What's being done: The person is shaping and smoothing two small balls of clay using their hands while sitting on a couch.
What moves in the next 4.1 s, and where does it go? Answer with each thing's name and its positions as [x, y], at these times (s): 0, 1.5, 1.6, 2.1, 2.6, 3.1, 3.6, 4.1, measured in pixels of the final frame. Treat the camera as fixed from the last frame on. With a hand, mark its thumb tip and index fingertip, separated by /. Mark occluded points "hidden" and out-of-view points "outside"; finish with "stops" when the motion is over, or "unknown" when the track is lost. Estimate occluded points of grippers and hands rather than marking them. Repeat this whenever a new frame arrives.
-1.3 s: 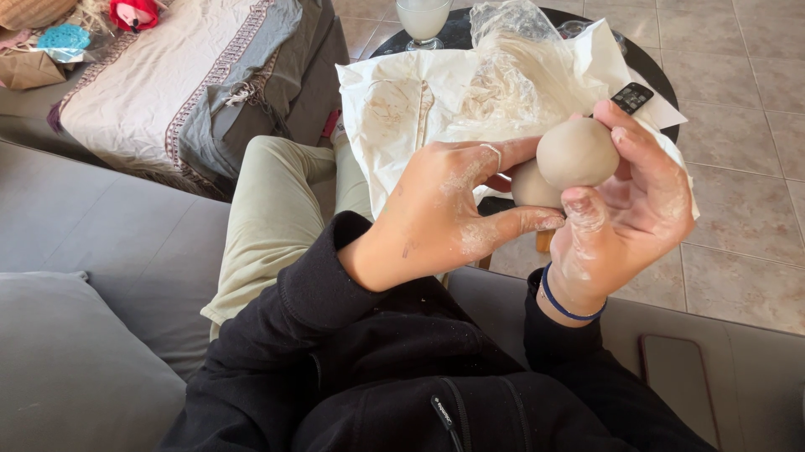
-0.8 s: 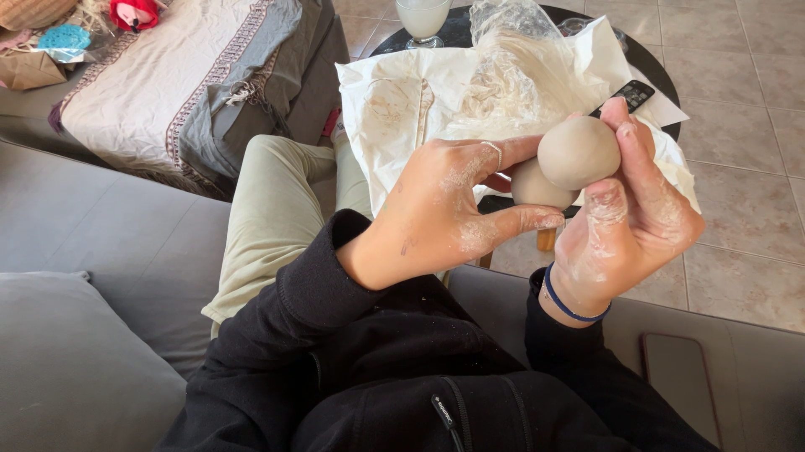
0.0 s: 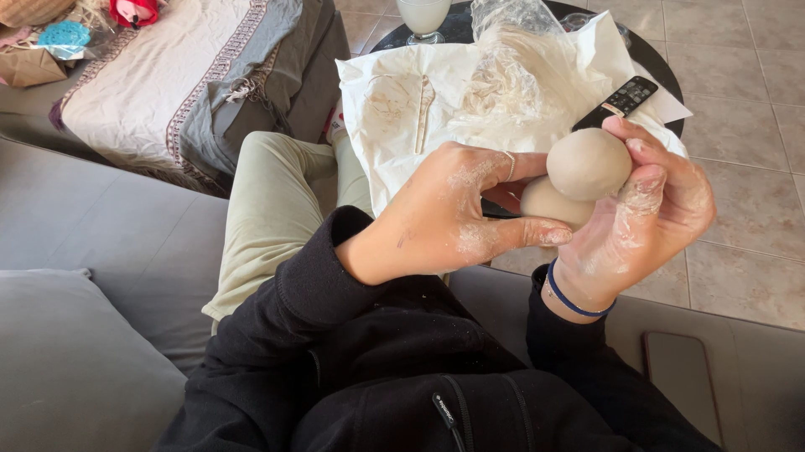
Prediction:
pair of joined clay balls: [576, 180] [565, 180] [567, 179] [571, 183] [564, 156] [592, 180] [593, 166] [545, 221]
left hand: [563, 246]/[568, 167] [556, 240]/[543, 205] [557, 241]/[546, 203] [558, 248]/[557, 193] [551, 218]/[556, 142] [581, 237]/[577, 172] [534, 156]/[527, 109] [528, 222]/[552, 123]
right hand: [654, 170]/[641, 149] [618, 192]/[584, 121] [604, 184]/[582, 122] [623, 188]/[590, 117] [632, 180]/[610, 69] [682, 183]/[645, 124] [680, 154]/[618, 124] [570, 210]/[674, 229]

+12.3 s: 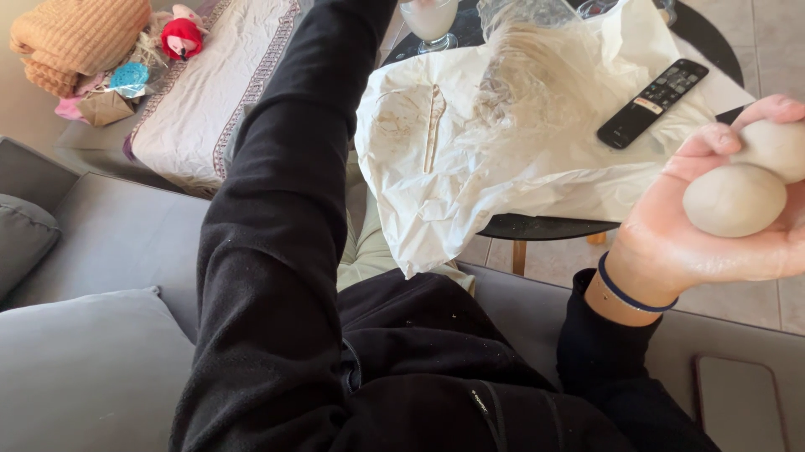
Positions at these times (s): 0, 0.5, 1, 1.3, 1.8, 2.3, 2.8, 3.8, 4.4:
pair of joined clay balls: [753, 178] [758, 179] [759, 177] [747, 178] [731, 190] [730, 182] [640, 157] [546, 167] [551, 160]
right hand: outside/[804, 133] [756, 184]/[731, 147] outside/[785, 159] outside/[801, 175] outside/[782, 176] outside/[776, 161] [715, 141]/[684, 127] [640, 153]/[585, 84] [647, 140]/[595, 106]

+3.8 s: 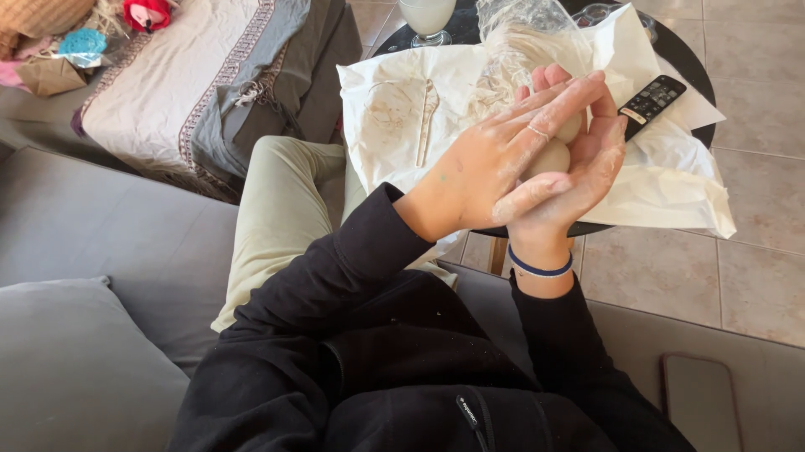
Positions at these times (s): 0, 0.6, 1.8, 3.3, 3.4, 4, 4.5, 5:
pair of joined clay balls: [557, 143] [557, 141] [505, 176] [587, 184] [585, 181] [547, 134] [526, 114] [504, 138]
left hand: [565, 187]/[578, 87] [535, 209]/[568, 165] [490, 122]/[512, 110] [576, 257]/[581, 125] [577, 253]/[577, 123] [550, 206]/[522, 76] [509, 154]/[499, 56] [489, 116]/[502, 62]
right hand: [635, 137]/[591, 76] [641, 127]/[601, 94] [631, 222]/[511, 130] [594, 255]/[709, 247] [603, 252]/[715, 239] [609, 192]/[619, 57] [496, 190]/[536, 64] [461, 191]/[515, 88]

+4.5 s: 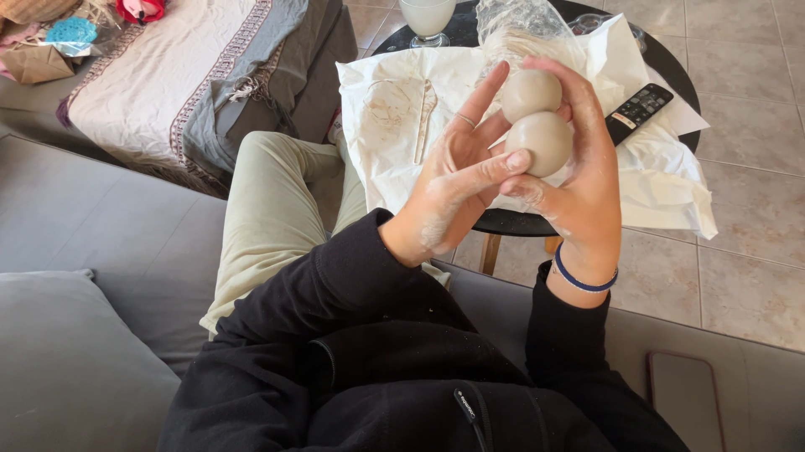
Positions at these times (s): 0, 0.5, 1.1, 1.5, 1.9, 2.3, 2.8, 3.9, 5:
pair of joined clay balls: [536, 121] [513, 144] [509, 142] [527, 132] [548, 126] [563, 121] [508, 153] [540, 139] [517, 144]
left hand: [519, 159]/[510, 63] [501, 121]/[512, 69] [507, 121]/[527, 80] [517, 137]/[540, 109] [526, 166]/[539, 126] [525, 186]/[544, 131] [497, 117]/[525, 84] [523, 180]/[542, 124] [484, 110]/[502, 78]
right hand: [505, 194]/[547, 72] [467, 194]/[527, 95] [461, 174]/[528, 97] [473, 162]/[550, 87] [494, 153]/[582, 77] [493, 172]/[602, 76] [454, 201]/[573, 60] [477, 165]/[614, 66] [458, 183]/[604, 48]

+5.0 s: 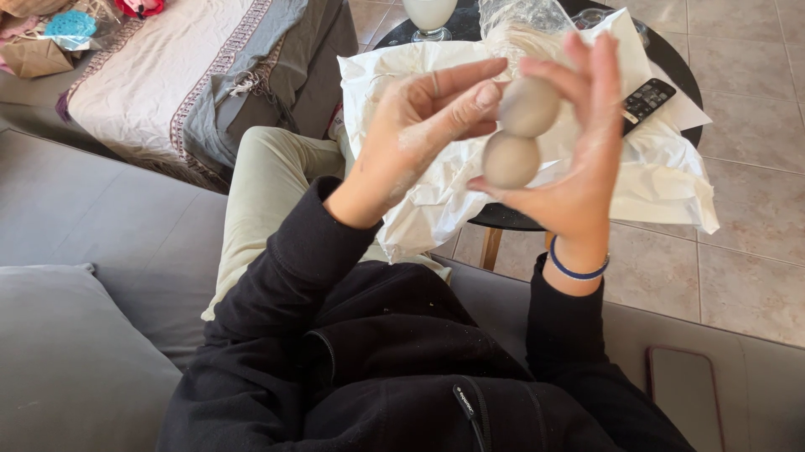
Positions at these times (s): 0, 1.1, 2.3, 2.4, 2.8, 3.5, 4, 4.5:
pair of joined clay balls: [519, 134] [522, 135] [495, 150] [491, 147] [477, 153] [515, 137] [541, 153] [542, 165]
left hand: [486, 100]/[504, 69] [520, 165]/[538, 98] [495, 115]/[523, 89] [492, 111]/[518, 90] [487, 106]/[506, 107] [479, 144]/[520, 84] [505, 132]/[527, 92] [511, 156]/[533, 103]
right hand: [460, 175]/[608, 37] [470, 148]/[627, 53] [449, 178]/[513, 76] [446, 179]/[506, 78] [431, 195]/[497, 93] [453, 177]/[551, 78] [530, 245]/[571, 80] [540, 252]/[568, 86]

